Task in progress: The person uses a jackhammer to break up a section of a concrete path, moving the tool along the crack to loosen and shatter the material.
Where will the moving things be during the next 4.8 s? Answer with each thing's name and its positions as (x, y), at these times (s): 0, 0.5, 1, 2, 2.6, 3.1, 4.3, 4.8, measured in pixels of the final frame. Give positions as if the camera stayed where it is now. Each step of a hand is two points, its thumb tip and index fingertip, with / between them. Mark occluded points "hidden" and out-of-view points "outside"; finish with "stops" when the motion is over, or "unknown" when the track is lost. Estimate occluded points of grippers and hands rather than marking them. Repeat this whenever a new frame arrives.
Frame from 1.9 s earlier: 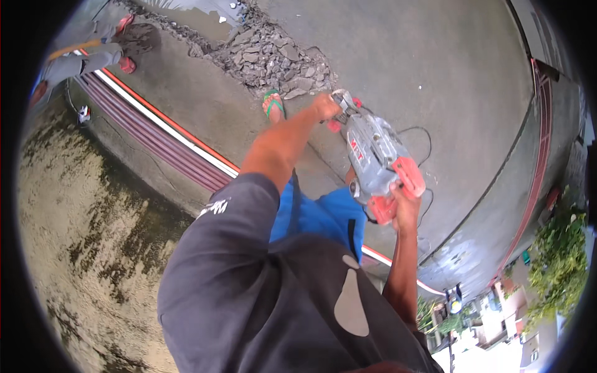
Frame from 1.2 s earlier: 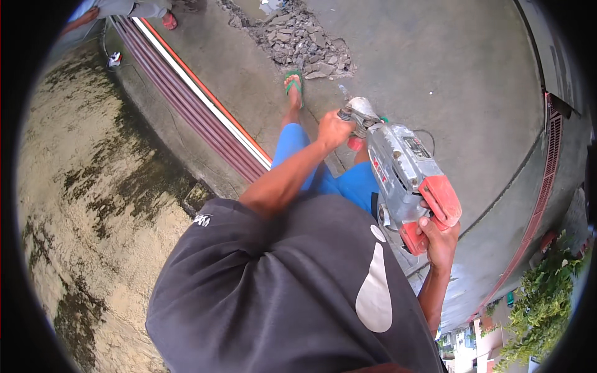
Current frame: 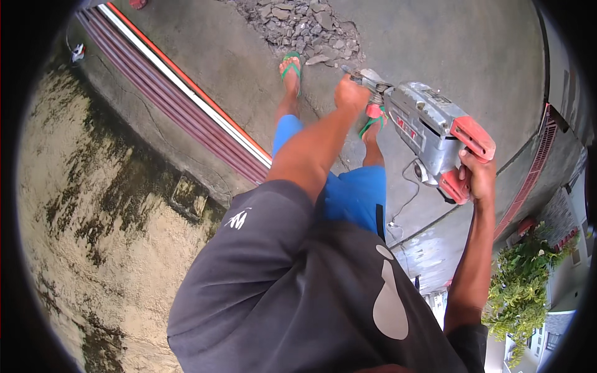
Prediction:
silver and red jackhammer: (426, 126) (415, 130) (396, 146) (379, 155) (371, 154) (373, 153) (381, 139) (378, 133)
left hand: (361, 86)/(355, 79) (351, 86)/(343, 81) (340, 98)/(331, 94) (337, 105)/(327, 99) (335, 108)/(327, 101) (340, 106)/(331, 97) (334, 84)/(324, 76) (330, 85)/(320, 76)
right hand: (464, 147)/(466, 144) (445, 158)/(447, 149) (411, 191)/(415, 187) (386, 201)/(393, 195) (377, 204)/(377, 206) (379, 199)/(378, 204) (386, 192)/(389, 188) (387, 189)/(393, 186)

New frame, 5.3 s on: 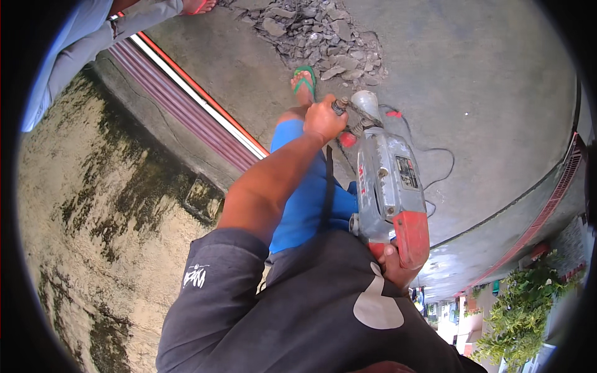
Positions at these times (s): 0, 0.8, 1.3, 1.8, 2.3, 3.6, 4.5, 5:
silver and red jackhammer: (388, 179) (401, 176) (403, 177) (409, 178) (412, 175) (415, 174) stops
left hand: (345, 113)/(335, 101) (346, 118)/(337, 115) (352, 121)/(340, 112) (354, 123)/(343, 116) (356, 131)/(345, 128) (362, 136)/(353, 135) stops
right hand: (388, 247)/(392, 246) (410, 243)/(412, 243) (415, 239)/(418, 241) (421, 234)/(422, 235) (429, 230)/(435, 222) (436, 224)/(441, 212) stops

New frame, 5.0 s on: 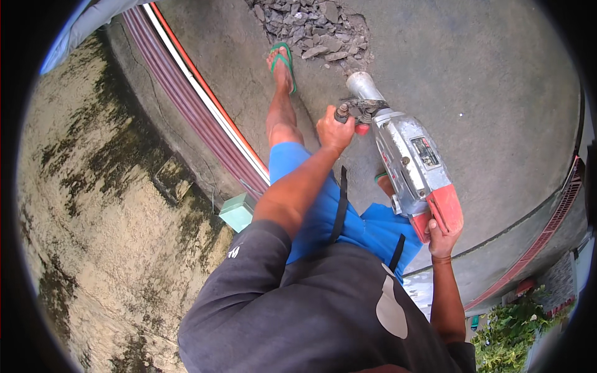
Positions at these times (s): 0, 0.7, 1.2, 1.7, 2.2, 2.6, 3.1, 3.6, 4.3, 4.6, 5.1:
silver and red jackhammer: (408, 159) (409, 157) (407, 157) (407, 158) (406, 155) (407, 154) (406, 153) (404, 152) stops
left hand: (349, 114)/(339, 114) (349, 115)/(339, 114) (348, 115)/(338, 115) (346, 116)/(337, 117) (345, 117)/(337, 119) (347, 118)/(338, 119) (348, 117)/(340, 114) (350, 116)/(341, 113) (350, 117)/(341, 113) (348, 119)/(343, 114) (359, 122)/(355, 120)
right hand: (431, 220)/(434, 209) (432, 216)/(436, 204) (431, 216)/(436, 202) (430, 215)/(434, 204) (429, 213)/(434, 200) (428, 213)/(431, 200) (426, 212)/(434, 195) (425, 211)/(429, 199) (425, 213)/(432, 196) (424, 209)/(431, 192) (425, 205)/(431, 197)

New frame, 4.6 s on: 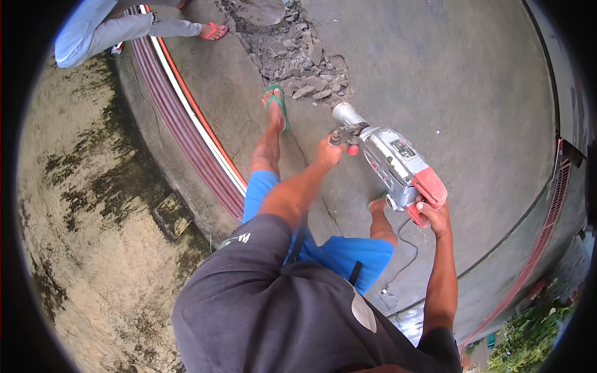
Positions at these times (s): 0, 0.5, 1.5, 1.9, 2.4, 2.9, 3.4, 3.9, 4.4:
silver and red jackhammer: (391, 159) (392, 161) (401, 154) (422, 169) (453, 180) (450, 162) (456, 162) (448, 123) (443, 143)
left hand: (344, 145)/(339, 142) (353, 147)/(349, 147) (361, 134)/(353, 128) (368, 148)/(366, 145) (396, 160)/(396, 160) (389, 139)/(385, 138) (395, 122)/(391, 120) (374, 118)/(368, 117) (376, 123)/(368, 122)
right hand: (420, 205)/(424, 190) (420, 201)/(424, 194) (429, 197)/(430, 187) (454, 213)/(454, 205) (493, 221)/(490, 204) (495, 209)/(491, 193) (499, 196)/(498, 181) (492, 162)/(492, 156) (481, 183)/(482, 175)

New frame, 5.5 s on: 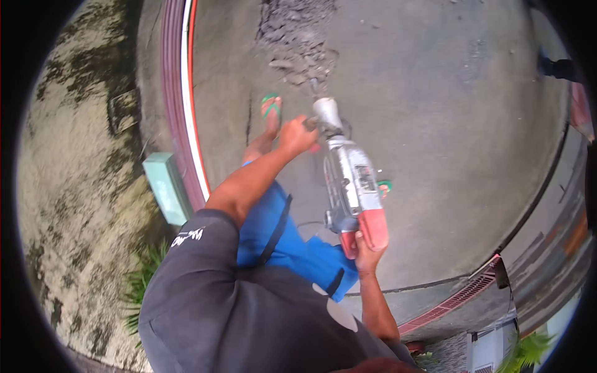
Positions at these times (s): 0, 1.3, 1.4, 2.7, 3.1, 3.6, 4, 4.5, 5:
silver and red jackhammer: (350, 179) (344, 171) (346, 151) (345, 124) (356, 124) (360, 128) (388, 161) (390, 200) (330, 170)
left hand: (314, 129)/(304, 125) (308, 112)/(303, 107) (308, 97)/(303, 92) (301, 99)/(299, 105) (315, 101)/(312, 107) (319, 106)/(315, 109) (322, 137)/(317, 137) (316, 157)/(314, 154) (289, 127)/(285, 120)
right hand: (357, 230)/(362, 226) (349, 219)/(358, 214) (355, 191)/(365, 187) (348, 178)/(355, 164) (356, 169)/(364, 169) (364, 171)/(367, 162) (411, 246)/(419, 220) (399, 281)/(414, 261) (308, 232)/(323, 218)

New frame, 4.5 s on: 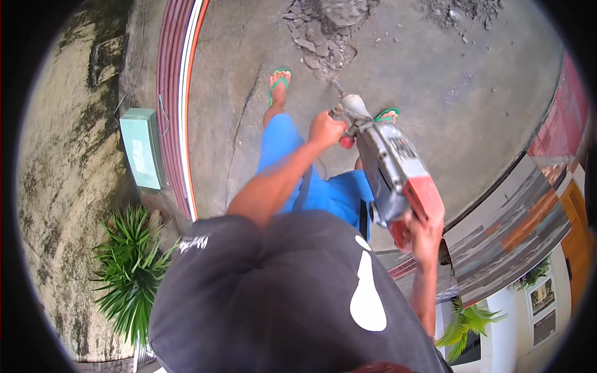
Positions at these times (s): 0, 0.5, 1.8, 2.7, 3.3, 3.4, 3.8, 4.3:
silver and red jackhammer: (392, 166) (351, 137) (337, 134) (357, 103) (340, 103) (333, 103) (321, 90) (323, 89)
left hand: (330, 124)/(326, 120) (311, 94)/(305, 87) (290, 85)/(283, 67) (301, 69)/(294, 64) (294, 57)/(288, 53) (293, 57)/(287, 53) (286, 46)/(282, 42) (290, 45)/(283, 39)
right hand: (404, 216)/(411, 206) (349, 178)/(354, 170) (348, 195)/(349, 196) (384, 138)/(385, 136) (346, 137)/(351, 137) (343, 138)/(346, 136) (325, 116)/(331, 112) (321, 113)/(330, 110)

